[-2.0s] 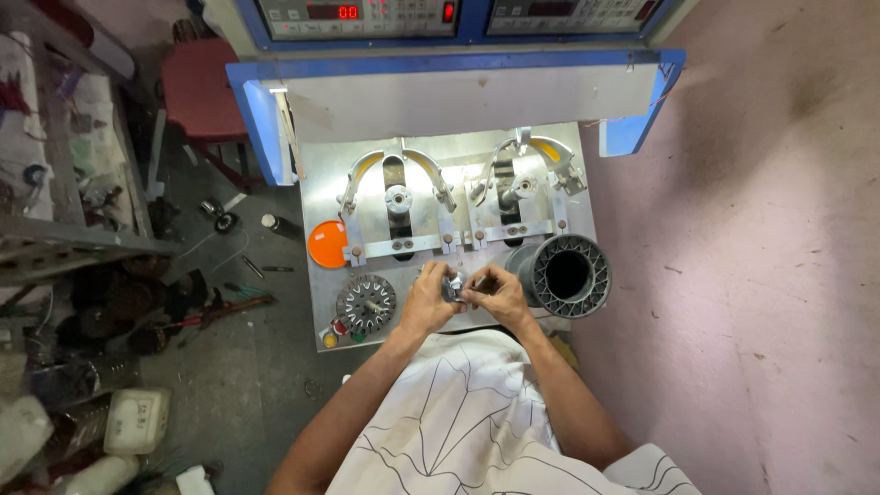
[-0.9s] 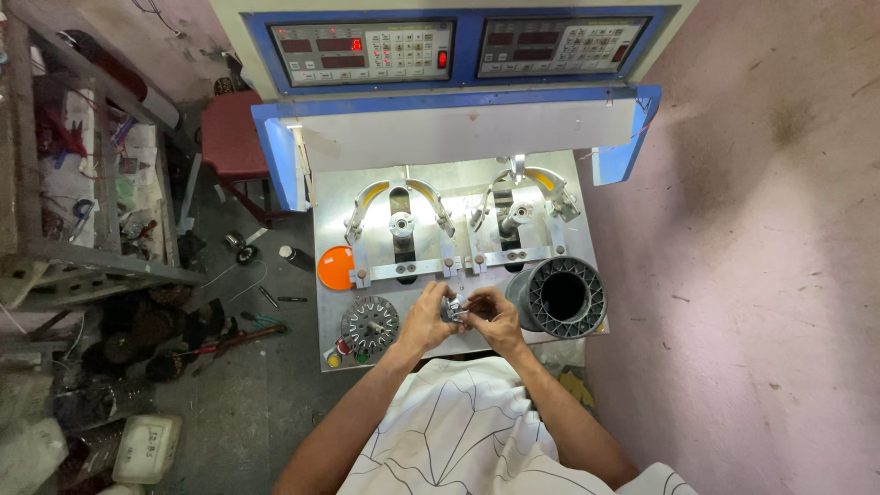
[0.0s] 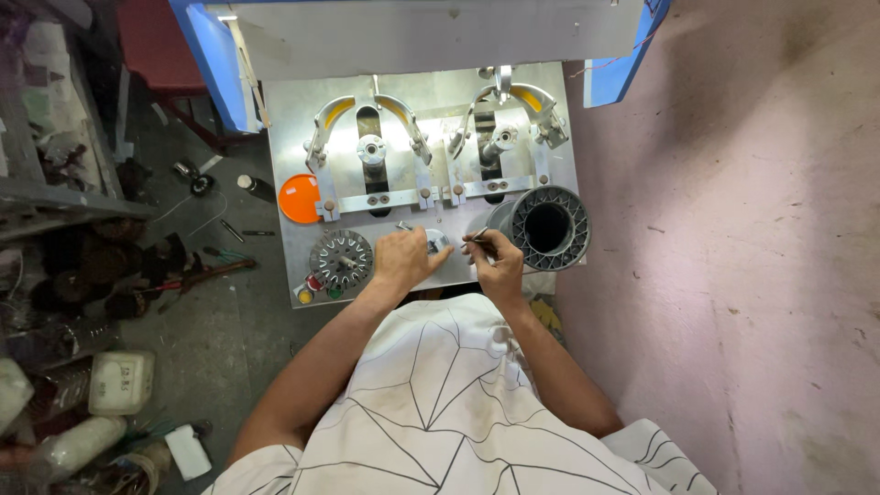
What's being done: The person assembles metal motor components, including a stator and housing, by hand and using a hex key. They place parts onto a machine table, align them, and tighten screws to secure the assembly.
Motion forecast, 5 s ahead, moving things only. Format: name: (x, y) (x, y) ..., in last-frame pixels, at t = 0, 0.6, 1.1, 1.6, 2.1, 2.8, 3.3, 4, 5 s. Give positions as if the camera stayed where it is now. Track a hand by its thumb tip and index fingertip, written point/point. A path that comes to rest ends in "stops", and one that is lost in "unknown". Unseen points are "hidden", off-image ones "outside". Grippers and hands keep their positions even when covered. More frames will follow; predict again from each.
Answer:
left hand: (452, 252)/(419, 246) (441, 266)/(433, 228) (450, 268)/(438, 232) (448, 273)/(438, 241) (455, 273)/(448, 235) (459, 270)/(450, 234) (463, 263)/(449, 229) (447, 261)/(436, 225) (439, 271)/(454, 241)
right hand: (470, 243)/(469, 238) (457, 249)/(455, 243) (452, 251)/(455, 240) (452, 259)/(462, 253) (461, 254)/(474, 248) (456, 259)/(461, 253) (464, 257)/(463, 249) (457, 244)/(454, 236) (463, 255)/(461, 249)

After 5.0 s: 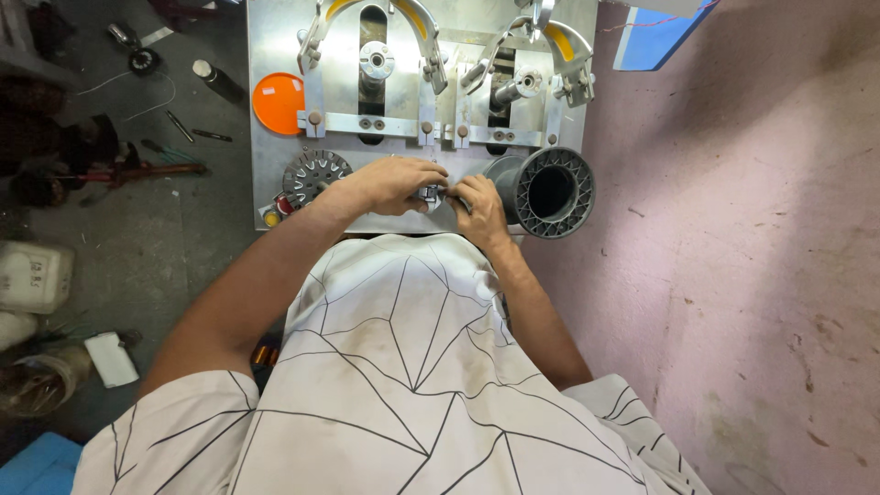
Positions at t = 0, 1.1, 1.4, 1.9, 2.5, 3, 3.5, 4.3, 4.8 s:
cylindrical steel winding die: (430, 194) (436, 182) (436, 186) (435, 182) (440, 191) (419, 174) (410, 153) (433, 225) (420, 137)
left hand: (422, 213)/(443, 183) (433, 202)/(446, 170) (440, 203)/(447, 169) (447, 188)/(436, 168) (430, 217)/(460, 176) (419, 198)/(434, 154) (412, 159)/(392, 131) (432, 198)/(435, 215) (438, 162)/(403, 108)
right hand: (450, 199)/(449, 193) (452, 183)/(454, 174) (454, 185)/(451, 174) (451, 190)/(451, 182) (451, 201)/(453, 194) (420, 184)/(423, 181) (420, 167)/(426, 146) (457, 236)/(454, 228) (431, 141)/(418, 134)

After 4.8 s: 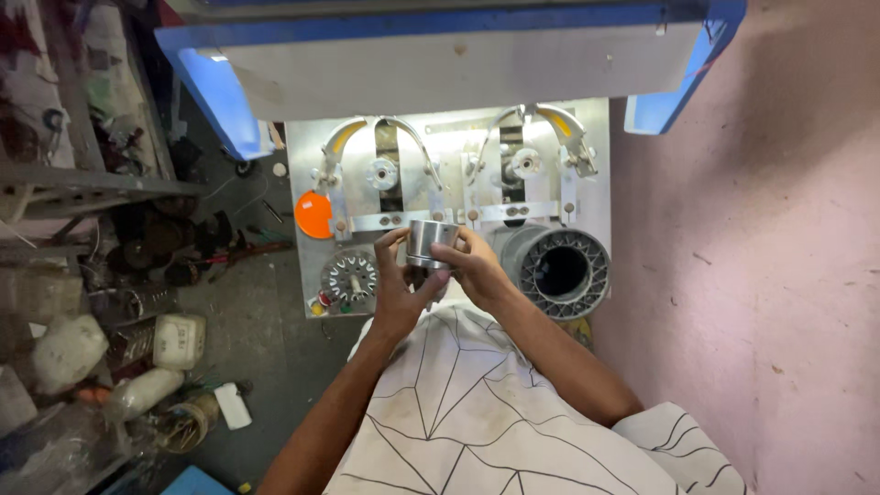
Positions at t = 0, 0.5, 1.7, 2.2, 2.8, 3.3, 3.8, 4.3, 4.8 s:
cylindrical steel winding die: (432, 243) (421, 165) hidden hidden hidden hidden hidden hidden hidden
small steel screw: (420, 247) (420, 247) (420, 247) (420, 247) (420, 247) (420, 247) (420, 247) (401, 260) (423, 260)
small steel screw: hidden (410, 252) (410, 252) (410, 252) (410, 252) (410, 252) (410, 252) (410, 260) (426, 272)
left hand: (445, 269)/(409, 226) (352, 158)/(367, 154) (329, 120)/(337, 124) (338, 109)/(342, 111) (341, 102)/(342, 101) (339, 112)/(335, 108) (323, 181)/(315, 173) (401, 270)/(399, 254) (424, 268)/(422, 257)
right hand: (442, 244)/(438, 232) (405, 173)/(429, 140) (364, 110)/(377, 98) (361, 99)/(372, 89) (364, 91)/(373, 85) (378, 87)/(385, 83) (444, 180)/(448, 179) (420, 263)/(419, 252) (425, 268)/(428, 261)

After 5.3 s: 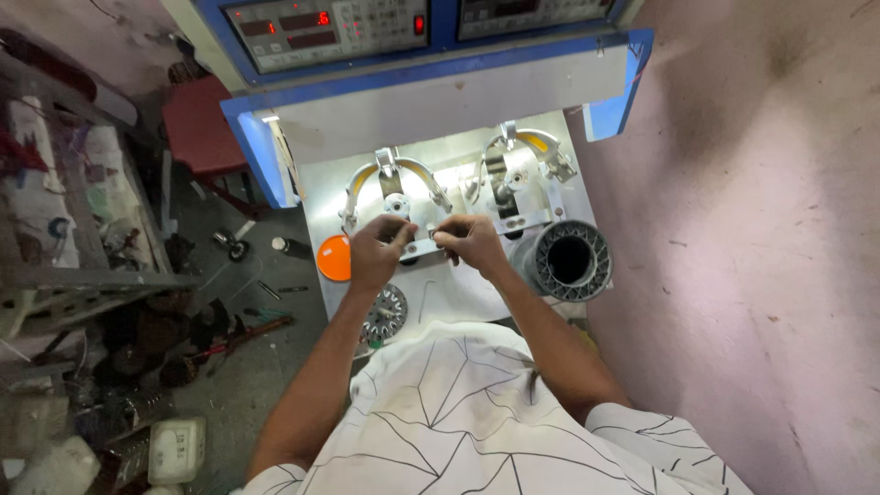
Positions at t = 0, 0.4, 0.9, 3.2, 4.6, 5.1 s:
left hand: (408, 226)/(402, 225) (366, 131)/(362, 131) (386, 130)/(381, 128) (376, 127)/(371, 126) (381, 129)/(377, 121) (380, 127)/(376, 119)
right hand: (436, 234)/(435, 233) (387, 127)/(390, 122) (382, 128)/(385, 122) (389, 113)/(390, 103) (373, 125)/(375, 116) (373, 123)/(375, 115)

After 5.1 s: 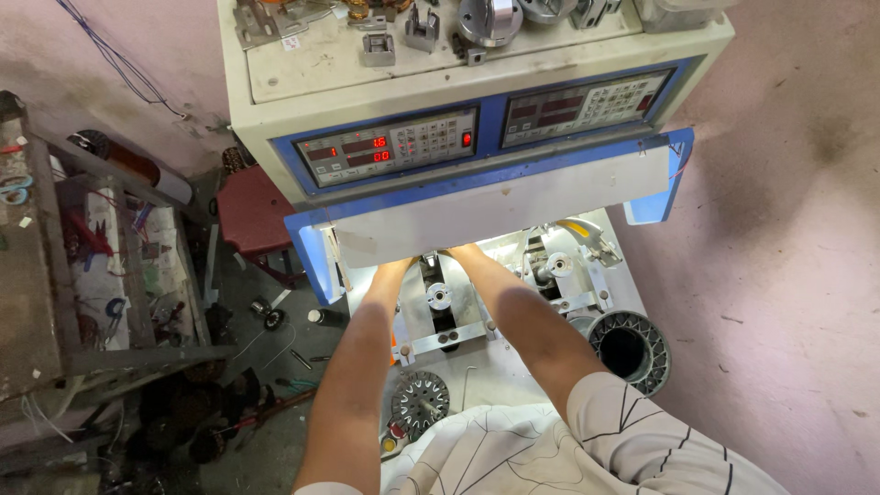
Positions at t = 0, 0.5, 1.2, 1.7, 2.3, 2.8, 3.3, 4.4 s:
left hand: (421, 214)/(417, 205) (422, 211)/(418, 204) (419, 209)/(417, 202) (420, 210)/(417, 203) (418, 211)/(417, 204) (415, 211)/(415, 205) (411, 214)/(412, 207) (393, 222)/(395, 215)
right hand: (414, 209)/(416, 201) (415, 206)/(417, 200) (419, 207)/(420, 201) (419, 207)/(421, 202) (419, 207)/(421, 203) (428, 203)/(431, 200) (433, 192)/(435, 190) (457, 211)/(460, 211)

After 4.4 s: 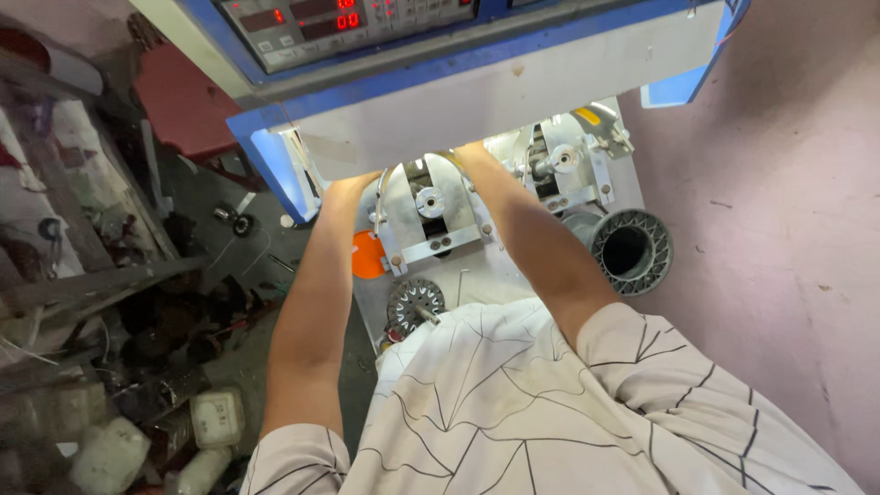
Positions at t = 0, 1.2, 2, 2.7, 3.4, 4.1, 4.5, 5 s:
dark hex key: hidden (522, 239) (522, 239) (572, 249) (642, 263) (676, 186) (718, 191) hidden
large dark plastic spool: (628, 252) (628, 252) (628, 252) (628, 252) (602, 238) (665, 165) (653, 161) (653, 161)
left hand: (351, 111)/(352, 101) (507, 254)/(507, 237) (510, 276)/(503, 268) (513, 262)/(520, 243) (581, 227)/(579, 212) (647, 164)/(635, 147) (602, 184)/(594, 165) (475, 96)/(473, 90)
right hand: (430, 94)/(433, 94) (584, 281)/(583, 270) (537, 268)/(532, 256) (539, 272)/(529, 257) (698, 245)/(698, 240) (706, 167)/(708, 156) (767, 176)/(770, 158) (527, 78)/(523, 76)

